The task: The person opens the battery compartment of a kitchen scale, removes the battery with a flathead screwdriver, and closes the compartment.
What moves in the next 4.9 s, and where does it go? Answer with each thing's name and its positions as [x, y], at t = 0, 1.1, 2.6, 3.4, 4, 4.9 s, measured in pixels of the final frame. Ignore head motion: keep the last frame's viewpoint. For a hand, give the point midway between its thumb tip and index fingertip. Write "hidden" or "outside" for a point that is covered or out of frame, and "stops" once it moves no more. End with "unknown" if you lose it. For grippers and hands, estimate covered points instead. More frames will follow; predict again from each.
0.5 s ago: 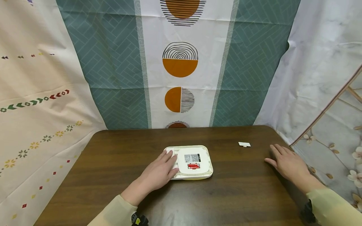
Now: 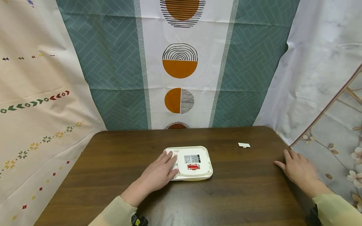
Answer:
yellow-handled flathead screwdriver: hidden [296, 164] [241, 143] [221, 154] [216, 157] [216, 159]
right hand: [280, 157] [300, 170] [243, 145] [221, 155] [216, 158] [216, 160]

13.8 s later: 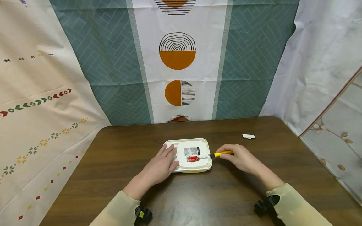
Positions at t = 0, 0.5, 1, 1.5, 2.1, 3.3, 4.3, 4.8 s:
yellow-handled flathead screwdriver: [217, 154] [215, 155] [217, 156] [216, 155] [216, 155] [219, 153] [236, 144] [248, 145]
right hand: [217, 157] [216, 155] [216, 157] [216, 156] [217, 156] [221, 152] [239, 145] [253, 146]

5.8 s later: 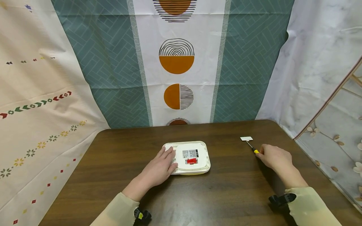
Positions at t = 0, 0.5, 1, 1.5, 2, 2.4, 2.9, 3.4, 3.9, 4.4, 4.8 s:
right hand: [259, 157] [258, 157] [250, 149] [233, 143] [215, 145] [205, 150] [197, 155] [196, 159] stops

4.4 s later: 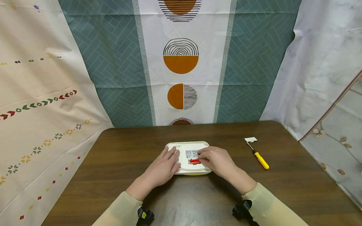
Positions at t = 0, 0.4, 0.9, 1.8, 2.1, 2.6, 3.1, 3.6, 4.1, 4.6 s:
red battery: [195, 161] [195, 160] [197, 159] [211, 144] [218, 139] [228, 136] [234, 137] [236, 140] stops
right hand: [199, 160] [198, 160] [201, 159] [215, 146] [222, 141] [231, 138] [237, 139] [239, 143] stops

